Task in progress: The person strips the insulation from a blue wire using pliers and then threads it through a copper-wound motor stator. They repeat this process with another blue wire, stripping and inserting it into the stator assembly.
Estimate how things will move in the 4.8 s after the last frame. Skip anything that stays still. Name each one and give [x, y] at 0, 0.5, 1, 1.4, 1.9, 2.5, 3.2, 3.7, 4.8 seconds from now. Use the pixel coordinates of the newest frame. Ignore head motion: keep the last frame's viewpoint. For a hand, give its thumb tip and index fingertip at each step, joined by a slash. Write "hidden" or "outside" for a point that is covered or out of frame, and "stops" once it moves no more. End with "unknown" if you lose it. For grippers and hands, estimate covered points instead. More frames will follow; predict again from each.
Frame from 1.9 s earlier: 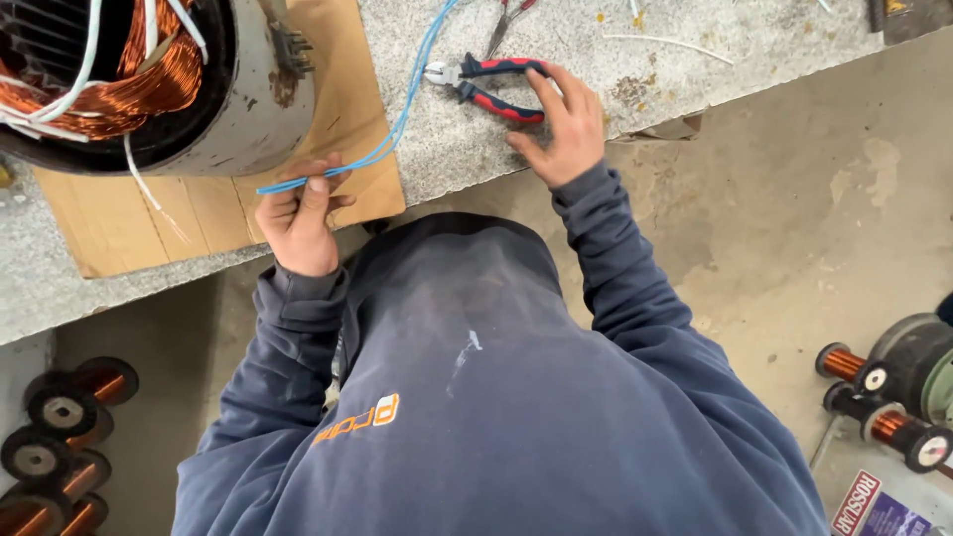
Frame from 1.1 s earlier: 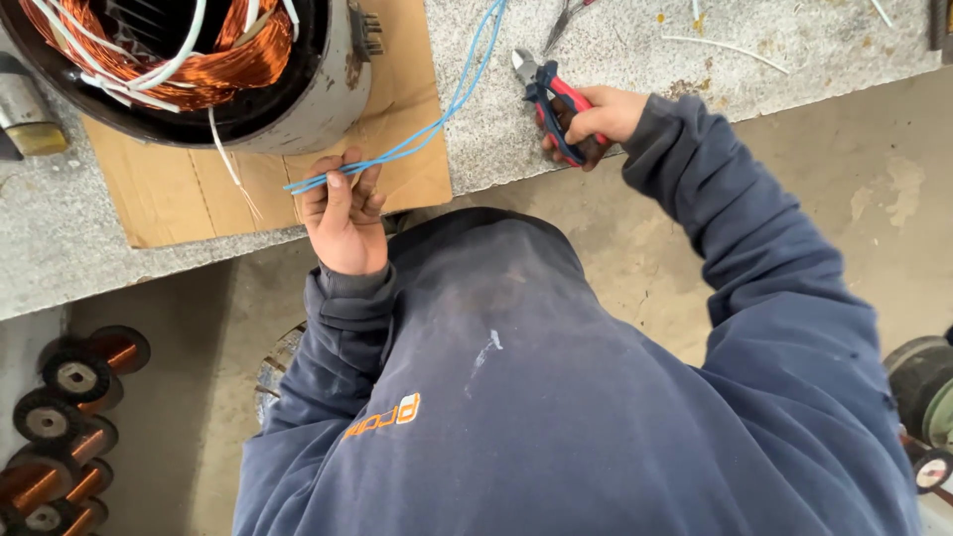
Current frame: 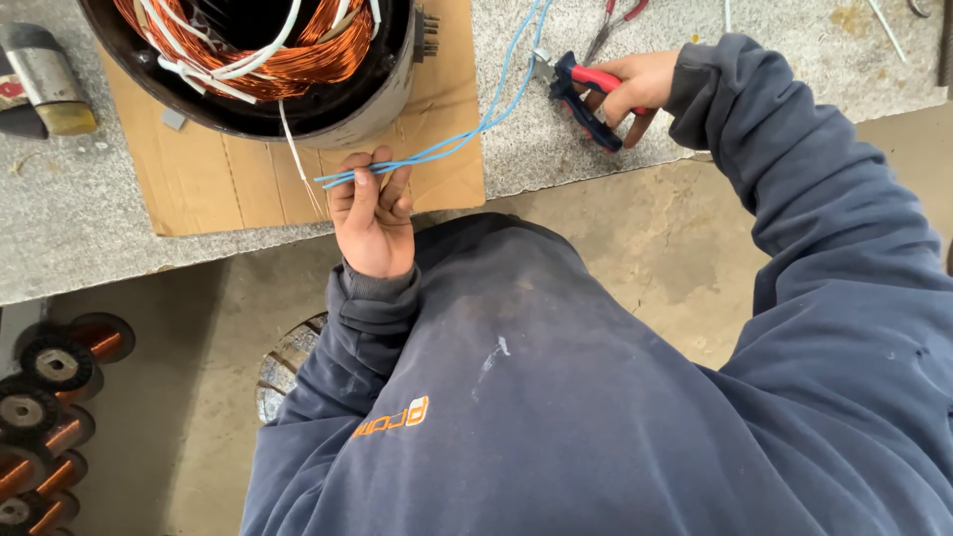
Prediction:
red and navy cutting pliers: [578, 86] [582, 84] [591, 83] [598, 86] [604, 75] [633, 91] stops
blue wire: [485, 116] [482, 116] [465, 105] [466, 99] [484, 101] [535, 45] [524, 7] stops
blue wire: [459, 146] [457, 143] [457, 134] [457, 132] [479, 150] [527, 80] [555, 97] [551, 94] [538, 104]
blue wire: hidden hidden hidden [551, 8] [551, 8] [768, 5] [687, 63] [656, 31] [631, 24]
left hand: [359, 177]/[361, 157] [354, 175]/[356, 158] [349, 172]/[348, 158] [352, 167]/[352, 153] [392, 188]/[395, 169] [464, 134]/[466, 126] [577, 184]/[571, 175] [499, 172]/[500, 159] [476, 164]/[469, 154]
right hand: [607, 123]/[571, 90] [610, 122]/[575, 100] [618, 125]/[601, 102] [623, 131]/[611, 97] [610, 122]/[627, 65] [689, 55]/[695, 43] [616, 142]/[610, 138] [581, 94]/[574, 87] [562, 90]/[559, 83]

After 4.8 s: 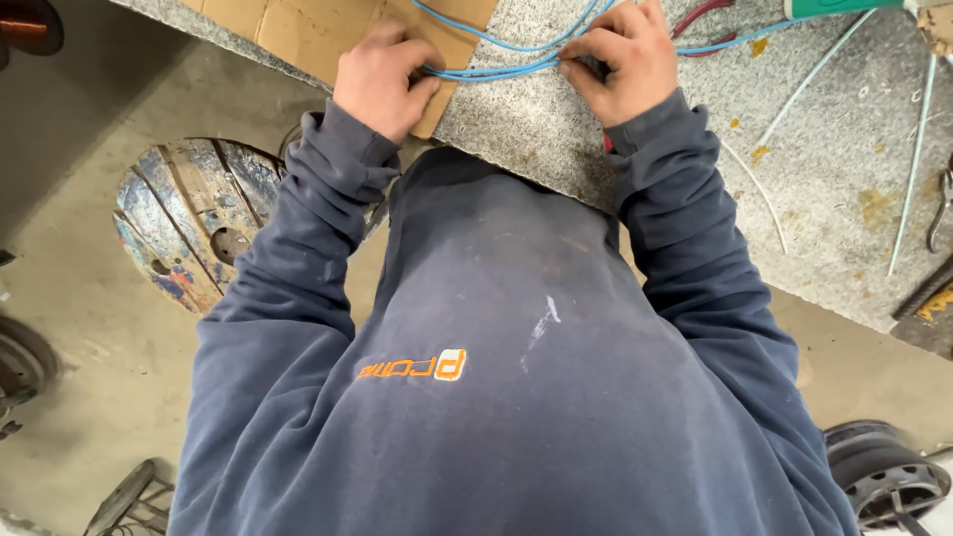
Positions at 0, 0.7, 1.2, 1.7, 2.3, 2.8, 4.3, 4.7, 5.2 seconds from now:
blue wire: [539, 64] [559, 21] [543, 10] [558, 3] [618, 23] [655, 51] [545, 155] [569, 134] [565, 136]
blue wire: [685, 51] [687, 32] [654, 38] [657, 26] [660, 52] [679, 72] [584, 135] [650, 116] [631, 130]
left hand: [438, 82]/[436, 65] [436, 67]/[436, 55] [437, 70]/[436, 54] [430, 76]/[434, 49] [439, 93]/[449, 72] [461, 126]/[482, 93] [437, 183]/[477, 157] [396, 161]/[411, 138] [375, 141]/[380, 118]
right hand: [573, 68]/[573, 57] [563, 51]/[563, 37] [518, 68]/[502, 43] [513, 65]/[503, 37] [522, 83]/[514, 68] [530, 118]/[533, 99] [618, 162]/[622, 143] [730, 144]/[746, 122] [743, 157]/[758, 139]

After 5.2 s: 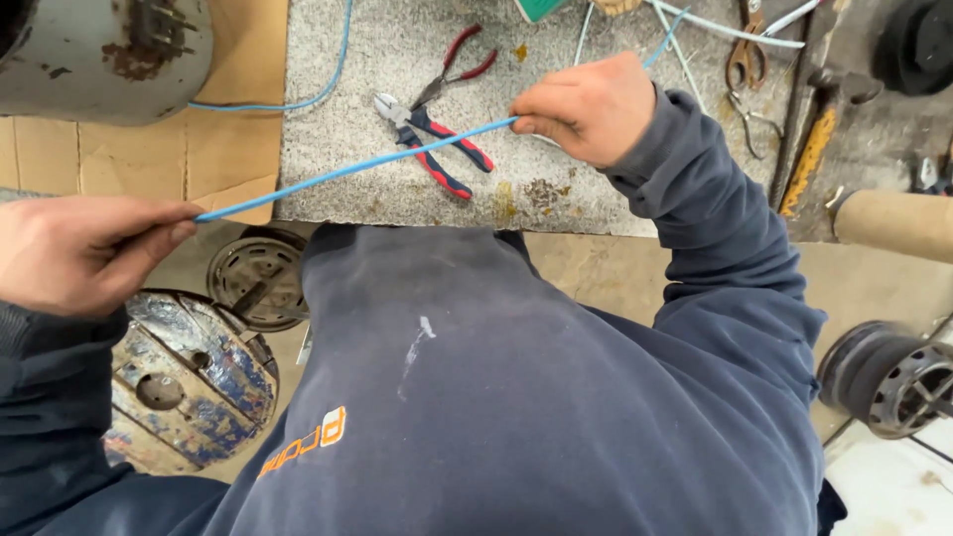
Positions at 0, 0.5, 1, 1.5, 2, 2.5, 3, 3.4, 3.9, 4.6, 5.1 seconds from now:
red and navy cutting pliers: [426, 138] [426, 138] [426, 138] [426, 138] [414, 136] [474, 161] [446, 164] [439, 170] [439, 177] [439, 165] [442, 178]
blue wire: [357, 165] [399, 206] [456, 193] [452, 193] [427, 170] [432, 173] [446, 190] [449, 200] [453, 208] [367, 186] [463, 150]
blue wire: [439, 143] [420, 191] [457, 185] [458, 162] [436, 135] [430, 141] [434, 162] [423, 172] [427, 180] [336, 164] [282, 168]
left hand: [190, 228]/[188, 207] [372, 223]/[357, 156] [448, 200]/[445, 188] [428, 192]/[433, 197] [399, 170]/[411, 180] [390, 173]/[409, 181] [401, 185]/[421, 195] [403, 186]/[426, 204] [408, 193]/[428, 213] [332, 184]/[355, 192] [435, 168]/[437, 157]
right hand: [517, 130]/[521, 112] [443, 189]/[444, 176] [466, 200]/[467, 179] [481, 149]/[486, 131] [429, 195]/[443, 131] [466, 214]/[450, 176] [442, 185]/[430, 134] [415, 199]/[423, 141] [413, 201]/[422, 152] [447, 192]/[442, 148] [465, 150]/[461, 120]

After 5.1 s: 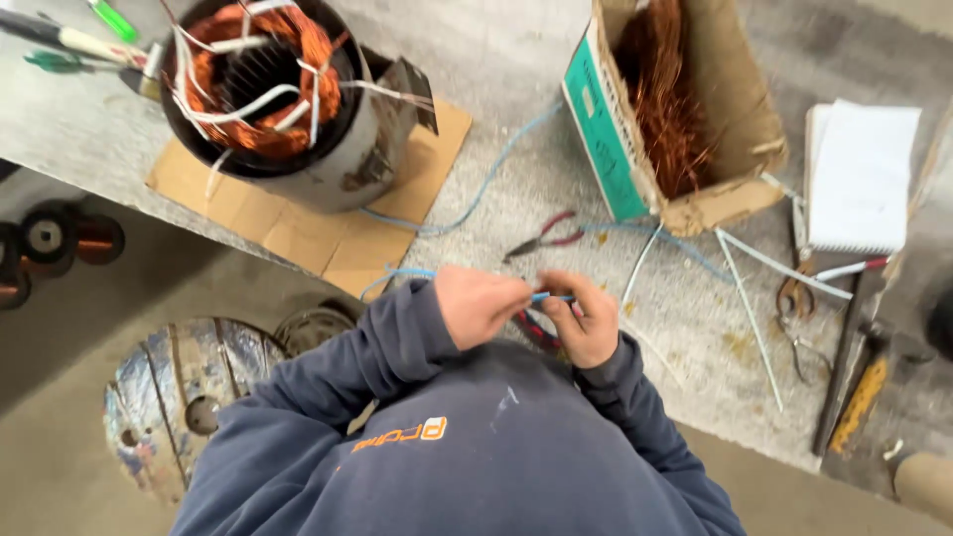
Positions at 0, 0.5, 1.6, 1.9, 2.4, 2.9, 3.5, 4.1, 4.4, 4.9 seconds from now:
red and navy cutting pliers: [538, 331] [538, 331] [538, 331] [538, 331] [538, 331] [526, 306] [565, 333] [488, 329] [477, 332] [480, 336]
blue wire: [539, 298] [549, 186] [393, 231] stops
blue wire: [417, 274] [380, 307] [420, 290] [405, 300] [464, 335] [459, 307] [469, 300] [452, 330] [456, 333] [464, 335]
left hand: [520, 306]/[524, 298] [426, 318]/[436, 300] [339, 327]/[342, 322] [316, 327]/[315, 324] [455, 356]/[458, 338] [452, 330]/[459, 313] [456, 318]/[468, 313] [435, 348]/[451, 356] [444, 345]/[455, 355] [451, 346]/[456, 364]
right hand: [544, 299]/[547, 277] [588, 203]/[575, 199] [562, 248]/[560, 257] [522, 283]/[525, 285] [478, 324]/[481, 322] [524, 330]/[547, 287] [544, 346]/[530, 327] [480, 341]/[479, 306] [467, 350]/[465, 302] [464, 352]/[464, 309]

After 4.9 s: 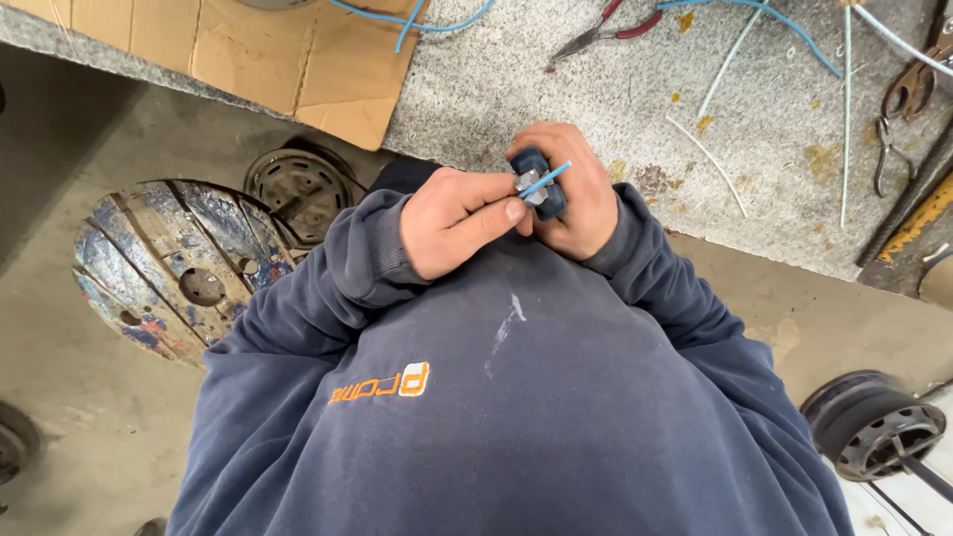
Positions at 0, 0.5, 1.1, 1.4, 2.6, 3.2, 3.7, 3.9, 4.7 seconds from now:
red and navy cutting pliers: [538, 185] [540, 188] [534, 187] [523, 201] [523, 213] [567, 230] [618, 233] [628, 236] [663, 203]
blue wire: [530, 189] [533, 192] [537, 197] [536, 204] [521, 228] [542, 256] [567, 263] [578, 264] [460, 249]
left hand: [516, 207]/[520, 227] [523, 213]/[523, 232] [516, 208]/[517, 234] [513, 211]/[510, 245] [516, 237]/[510, 228] [529, 269]/[538, 263] [553, 280]/[573, 266] [565, 282]/[582, 268] [452, 265]/[469, 257]
right hand: [515, 206]/[518, 150] [512, 204]/[521, 156] [492, 203]/[515, 138] [492, 197]/[509, 144] [507, 194]/[509, 166] [529, 266]/[514, 218] [563, 271]/[536, 228] [569, 270]/[547, 233] [625, 195]/[641, 161]

